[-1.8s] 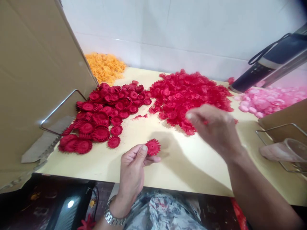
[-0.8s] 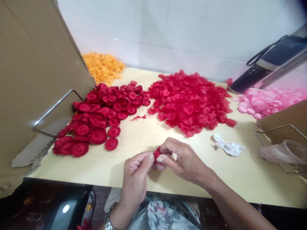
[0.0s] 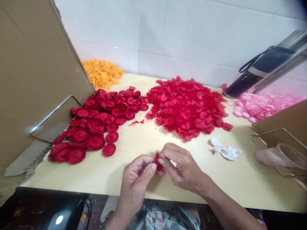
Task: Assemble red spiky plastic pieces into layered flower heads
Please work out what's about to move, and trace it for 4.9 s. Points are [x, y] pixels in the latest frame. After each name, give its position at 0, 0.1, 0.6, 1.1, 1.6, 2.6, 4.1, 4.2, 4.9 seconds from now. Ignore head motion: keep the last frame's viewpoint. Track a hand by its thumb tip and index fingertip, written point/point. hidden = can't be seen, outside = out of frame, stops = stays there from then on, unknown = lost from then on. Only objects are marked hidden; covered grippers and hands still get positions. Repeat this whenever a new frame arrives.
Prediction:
red spiky flower piece stack: [157, 163] [158, 163] [155, 164] [156, 165] [160, 171] [159, 165] [171, 152] [170, 152] [160, 157]
left hand: [156, 163]/[159, 164] [155, 162]/[158, 165] [149, 159]/[153, 166] [151, 158]/[155, 165] [158, 163]/[160, 176] [158, 161]/[155, 173] [176, 151]/[173, 150] [176, 150]/[172, 154] [171, 155]/[171, 154]
right hand: [163, 159]/[164, 169] [162, 160]/[164, 170] [163, 159]/[164, 169] [162, 157]/[165, 169] [161, 167]/[163, 173] [171, 158]/[173, 169] [183, 148]/[181, 158] [180, 153]/[179, 158] [178, 154]/[184, 168]

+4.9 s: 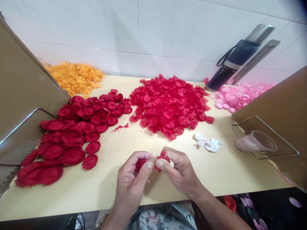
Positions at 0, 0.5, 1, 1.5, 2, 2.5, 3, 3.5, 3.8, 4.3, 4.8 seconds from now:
red spiky flower piece stack: [141, 165] [139, 157] [137, 160] [142, 166] [144, 161] [146, 165] [141, 155] [136, 145] [137, 161] [136, 161] [140, 167]
left hand: [151, 161]/[152, 159] [142, 156]/[138, 162] [139, 161]/[135, 160] [143, 161]/[143, 162] [143, 160]/[144, 160] [146, 162]/[143, 173] [156, 96]/[157, 97] [143, 143]/[142, 140] [143, 156]/[144, 156] [141, 155]/[140, 167] [139, 155]/[144, 170]
right hand: [157, 159]/[165, 172] [160, 166]/[166, 176] [170, 107]/[170, 99] [144, 160]/[140, 162] [144, 157]/[153, 167] [149, 150]/[152, 160] [177, 90]/[172, 85] [165, 131]/[158, 131] [158, 148]/[150, 149] [151, 157]/[145, 160] [145, 165]/[142, 163]

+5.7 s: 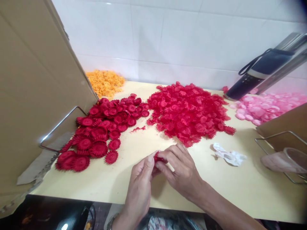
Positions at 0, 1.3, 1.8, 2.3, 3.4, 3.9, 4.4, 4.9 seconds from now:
red spiky flower piece stack: [157, 160] [155, 162] [152, 164] [154, 178] [154, 158] [156, 160] [153, 170] [157, 162]
left hand: [155, 155]/[163, 152] [162, 165]/[162, 160] [152, 159]/[153, 167] [153, 160]/[154, 176] [150, 158]/[156, 162] [156, 164]/[159, 161] [154, 162]/[153, 174] [151, 161]/[151, 172]
right hand: [160, 160]/[158, 159] [162, 160]/[161, 164] [167, 160]/[163, 163] [157, 167]/[158, 171] [155, 157]/[159, 155] [159, 162]/[159, 172] [156, 169]/[156, 169] [171, 142]/[172, 150]

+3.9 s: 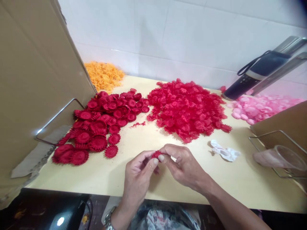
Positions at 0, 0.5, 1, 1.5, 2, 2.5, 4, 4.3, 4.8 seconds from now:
red spiky flower piece stack: [157, 156] [155, 165] [159, 158] [155, 157] [156, 161] [152, 170] [151, 161] stops
left hand: [157, 159]/[160, 157] [156, 157]/[154, 169] [153, 156]/[153, 167] [148, 154]/[151, 161] [155, 159]/[155, 164] [152, 158]/[148, 177] [150, 151]/[154, 156] [154, 152]/[158, 155] [152, 151]/[155, 156]
right hand: [160, 157]/[160, 167] [157, 164]/[157, 164] [173, 138]/[174, 146] [171, 134]/[169, 135] [163, 156]/[162, 163] [155, 167]/[156, 170] [168, 155]/[166, 155] [172, 149]/[164, 159] [170, 154]/[171, 161]

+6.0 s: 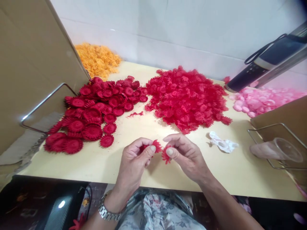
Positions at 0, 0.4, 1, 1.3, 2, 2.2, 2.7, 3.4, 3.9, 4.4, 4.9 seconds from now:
red spiky flower piece stack: [151, 148] [149, 156] [147, 153] [148, 153] [146, 152] [148, 151] [150, 147] hidden hidden hidden hidden
dark red spiky flower disc: [109, 128] [109, 128] [109, 128] [109, 128] [109, 128] [109, 128] [109, 128] [109, 128] [109, 128] [112, 132] [127, 124]
left hand: [157, 147]/[155, 149] [154, 144]/[156, 145] [151, 149]/[149, 144] [152, 148]/[151, 150] [153, 147]/[150, 160] [154, 147]/[150, 160] [142, 143]/[141, 149] [136, 137]/[142, 138] [134, 145]/[141, 147] [116, 149]/[124, 147] [116, 146]/[123, 146]
right hand: [167, 149]/[164, 143] [160, 148]/[160, 150] [190, 87]/[186, 82] [164, 136]/[158, 137] [156, 153]/[156, 155] [153, 156]/[156, 152] [173, 138]/[173, 140] [183, 94]/[182, 99] [148, 117]/[148, 123] [121, 130]/[118, 137] [130, 120]/[134, 124]

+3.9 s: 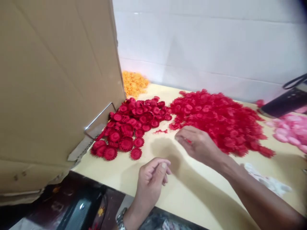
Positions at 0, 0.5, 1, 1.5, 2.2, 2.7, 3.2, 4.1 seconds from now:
dark red spiky flower disc: [138, 142] [142, 144] [155, 139] [162, 148] [184, 169] [216, 173] [250, 177] [245, 177]
left hand: [166, 162]/[171, 165] [148, 162]/[153, 161] [149, 160]/[154, 161] [162, 151]/[163, 143] [201, 168]/[191, 165] unknown
right hand: [179, 136]/[177, 142] [151, 144]/[148, 150] [159, 136]/[163, 141] [172, 151]/[169, 155] [247, 189]/[238, 183] outside outside [249, 212]/[238, 185]

